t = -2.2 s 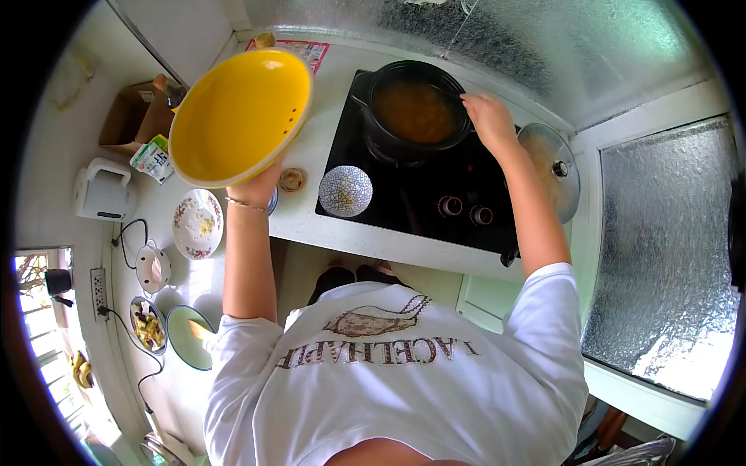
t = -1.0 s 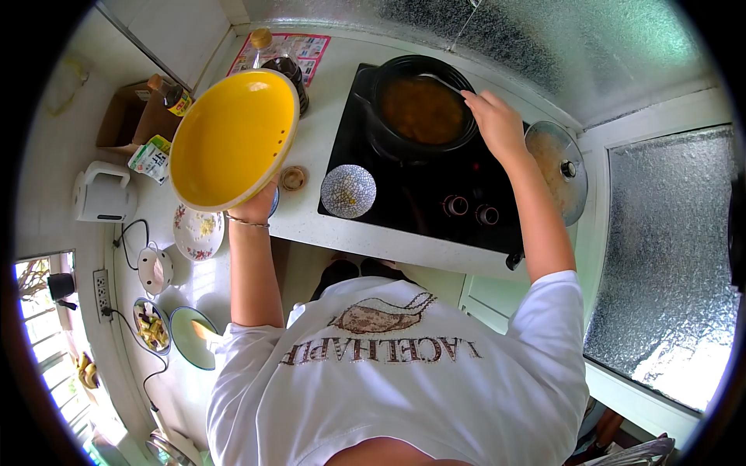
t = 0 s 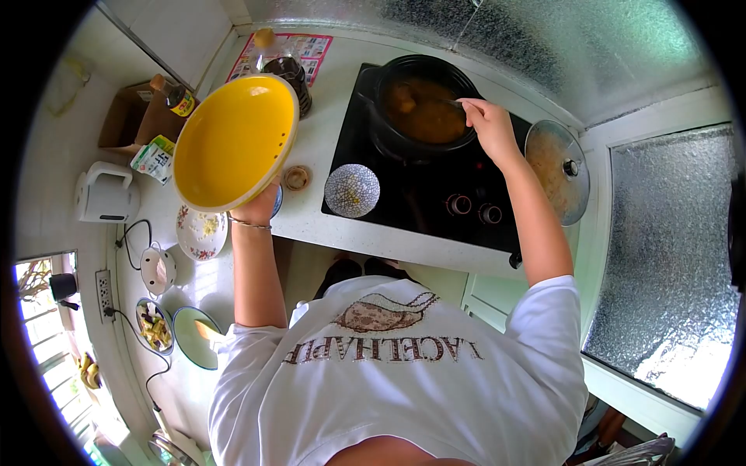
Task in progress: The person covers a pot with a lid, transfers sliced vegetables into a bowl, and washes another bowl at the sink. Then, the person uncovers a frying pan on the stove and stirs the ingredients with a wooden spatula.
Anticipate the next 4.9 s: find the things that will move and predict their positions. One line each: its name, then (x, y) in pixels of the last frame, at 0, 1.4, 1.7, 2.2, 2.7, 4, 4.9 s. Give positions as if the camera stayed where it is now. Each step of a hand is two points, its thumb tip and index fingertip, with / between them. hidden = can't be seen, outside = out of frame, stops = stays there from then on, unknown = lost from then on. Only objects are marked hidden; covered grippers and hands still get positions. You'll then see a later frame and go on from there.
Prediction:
yellow pot lid: (235, 142) (236, 149) (238, 151) (229, 161) (228, 161) (229, 165) hidden
metal ladle: (450, 104) (453, 119) (459, 92) (468, 129) (446, 94) (456, 99) (445, 88)
left hand: (222, 158)/(241, 138) (228, 160)/(243, 144) (229, 163)/(245, 147) (221, 172)/(237, 157) (220, 174)/(235, 157) (214, 179)/(233, 157) unknown
right hand: (467, 108)/(462, 108) (486, 126)/(477, 129) (479, 107)/(476, 98) (489, 119)/(493, 129) (477, 111)/(473, 105) (475, 109)/(474, 105) (477, 103)/(470, 100)

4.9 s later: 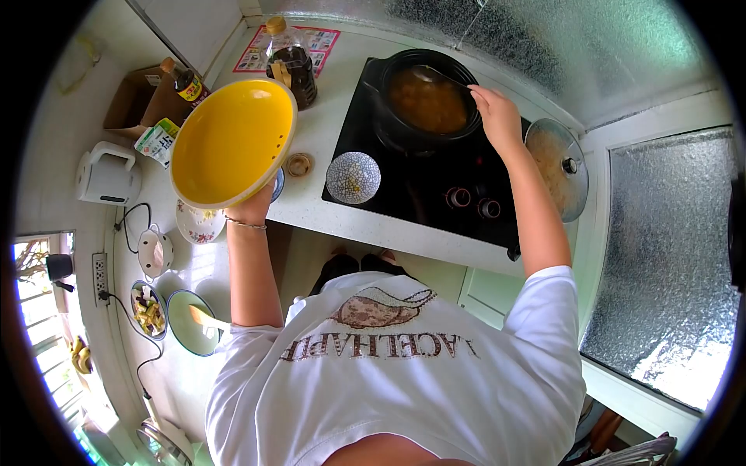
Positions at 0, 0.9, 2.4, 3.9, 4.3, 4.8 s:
yellow pot lid: hidden (236, 141) (240, 150) (241, 155) stops
metal ladle: (448, 79) (460, 106) (455, 102) (466, 119) (463, 119) (457, 122)
right hand: (478, 94)/(472, 91) (491, 112)/(487, 123) (484, 125)/(482, 119) (498, 126)/(489, 125) (501, 129)/(493, 126) (497, 132)/(490, 130)

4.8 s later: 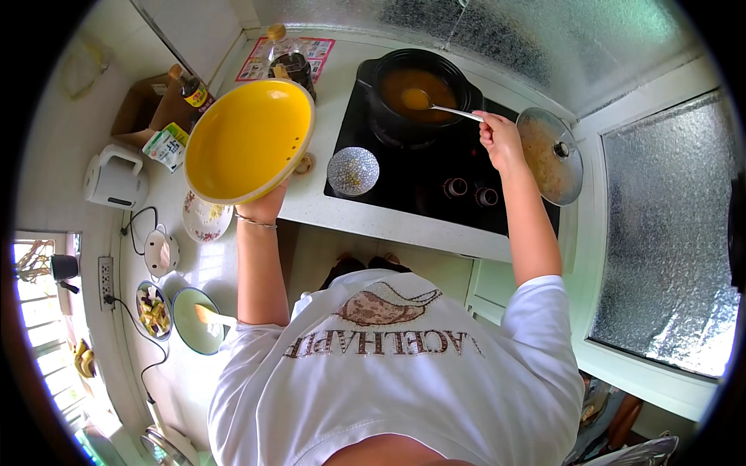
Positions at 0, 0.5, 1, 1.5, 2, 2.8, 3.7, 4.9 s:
yellow pot lid: (249, 141) (244, 148) (241, 149) (239, 150) (229, 159) (234, 152) (239, 153) (240, 151)
metal ladle: (446, 110) (443, 109) (442, 111) (416, 123) (383, 171) (402, 141) (447, 111) (446, 111)
right hand: (484, 115)/(477, 114) (481, 114)/(474, 114) (481, 117)/(474, 116) (471, 125)/(459, 126) (415, 173)/(407, 172) (456, 153)/(444, 152) (479, 118)/(472, 115) (483, 119)/(476, 117)

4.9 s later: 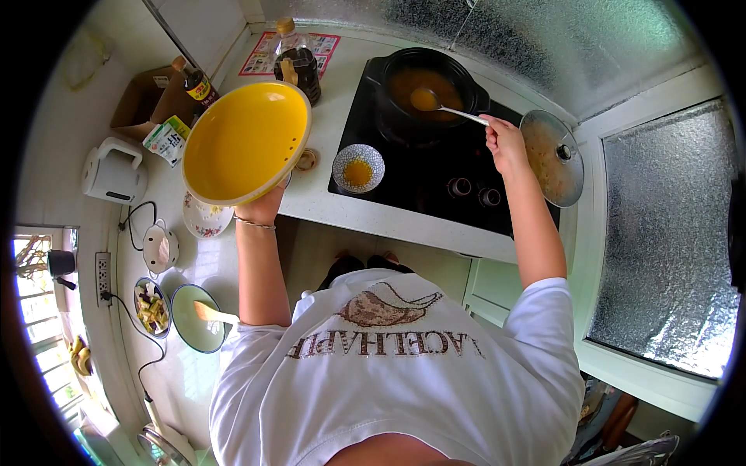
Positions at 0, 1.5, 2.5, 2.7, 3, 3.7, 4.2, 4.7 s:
yellow pot lid: (246, 143) (234, 156) (245, 140) (255, 118) (290, 81) (413, 26) (432, 83) (432, 88)
metal ladle: (452, 111) (388, 154) (475, 100) (469, 97) (460, 94) (477, 104) (482, 121) (484, 121)
left hand: (231, 156)/(252, 136) (213, 171)/(236, 146) (230, 154)/(251, 135) (243, 128)/(263, 115) (278, 87)/(304, 75) (402, 4)/(413, 23) (465, 69)/(449, 53) (459, 77)/(450, 60)
right hand: (489, 119)/(483, 117) (417, 178)/(414, 169) (515, 120)/(507, 115) (505, 118)/(501, 110) (493, 129)/(487, 116) (519, 121)/(510, 119) (521, 131)/(509, 126) (521, 127)/(511, 129)

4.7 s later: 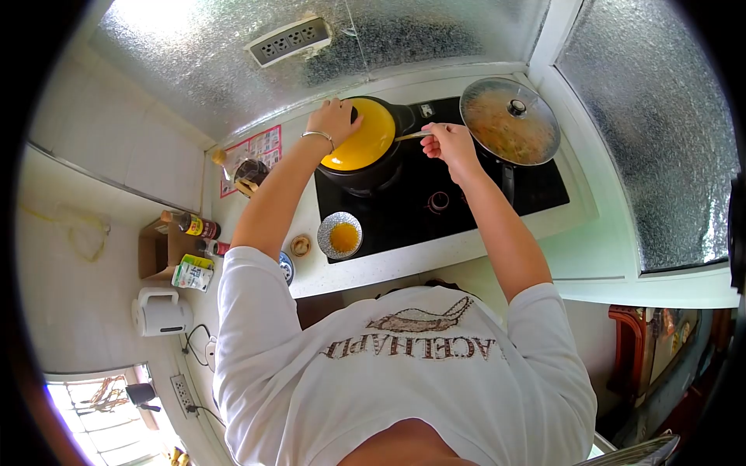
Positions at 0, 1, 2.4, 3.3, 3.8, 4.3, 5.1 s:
small patterned bowl: (339, 235) (339, 235) (339, 235) (339, 239) (287, 336) (304, 465) outside
left hand: (361, 118)/(347, 108) (352, 114)/(340, 95) (465, 306)/(456, 317) (375, 376)/(377, 369) (319, 387)/(305, 374) outside outside
right hand: (432, 127)/(426, 134) (417, 150)/(420, 149) (464, 316)/(467, 316) (356, 241)/(353, 241) (301, 321)/(301, 326) (298, 451)/(301, 452) outside

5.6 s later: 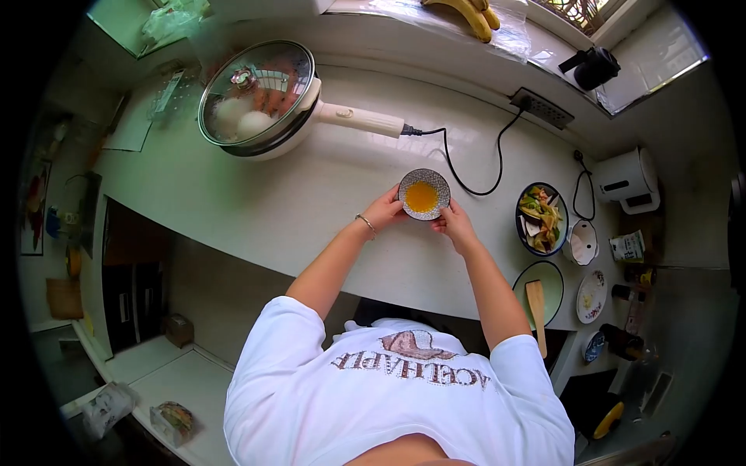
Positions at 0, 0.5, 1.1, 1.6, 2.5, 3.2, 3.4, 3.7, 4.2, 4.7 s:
white electric pan with glass lid: (262, 101) (262, 102) (261, 101) (262, 102) (262, 102) (262, 102) (260, 102) (258, 104) (252, 113) (237, 126)
left hand: (407, 202)/(412, 186) (332, 114)/(345, 111) (338, 108)/(344, 109) (340, 107)/(344, 108) (347, 108)/(356, 112) (365, 107)/(347, 111) (360, 101)/(343, 105) (357, 96)/(340, 103) (352, 115)/(339, 120) (334, 117)/(321, 123)
right hand: (442, 208)/(438, 198) (464, 256)/(473, 236) (475, 291)/(482, 272) (476, 293)/(483, 276) unknown

